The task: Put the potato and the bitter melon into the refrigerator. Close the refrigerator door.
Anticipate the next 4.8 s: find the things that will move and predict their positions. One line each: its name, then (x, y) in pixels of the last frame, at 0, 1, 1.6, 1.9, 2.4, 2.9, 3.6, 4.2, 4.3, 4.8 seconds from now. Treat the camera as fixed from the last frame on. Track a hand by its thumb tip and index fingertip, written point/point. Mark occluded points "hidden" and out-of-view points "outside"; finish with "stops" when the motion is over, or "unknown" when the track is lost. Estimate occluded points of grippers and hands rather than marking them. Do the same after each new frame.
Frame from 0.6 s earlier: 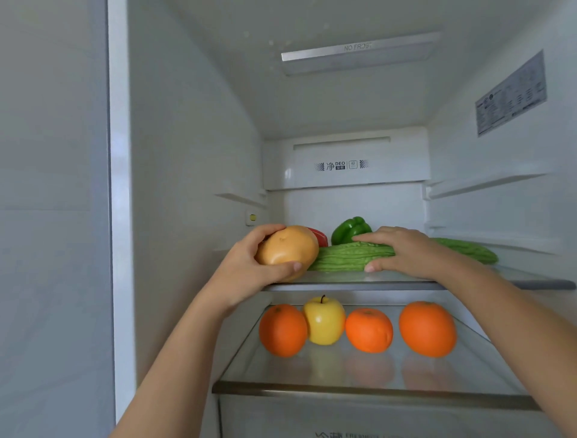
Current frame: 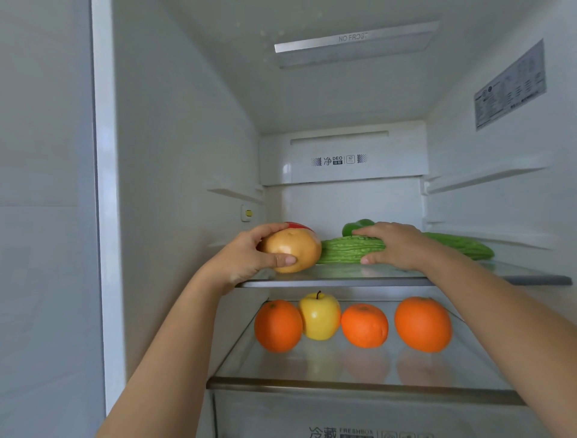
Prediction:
left hand: (294, 260)/(293, 225) (291, 239)/(261, 210) (301, 414)/(291, 368) outside outside unknown
right hand: (356, 258)/(347, 225) (362, 235)/(366, 208) (341, 388)/(352, 346) outside outside unknown

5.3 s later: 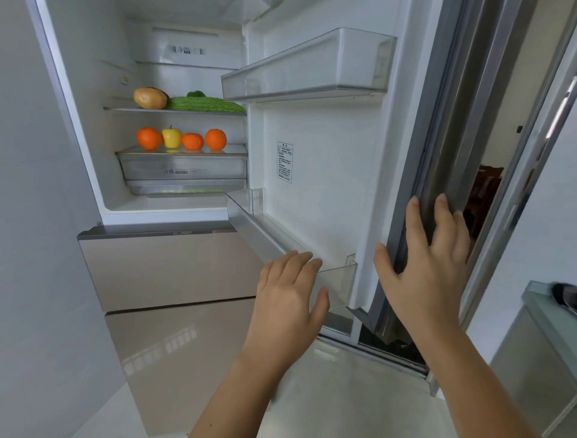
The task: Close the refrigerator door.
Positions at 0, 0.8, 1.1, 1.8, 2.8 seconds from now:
refrigerator door: (338, 140) (298, 153) (278, 167) (209, 159) (207, 162)
left hand: (321, 285)/(317, 264) (119, 339)/(129, 309) (7, 360)/(29, 328) outside (25, 224)/(29, 218)
right hand: (384, 239)/(415, 201) (184, 288)/(202, 239) (91, 301)/(103, 249) outside (80, 212)/(77, 191)

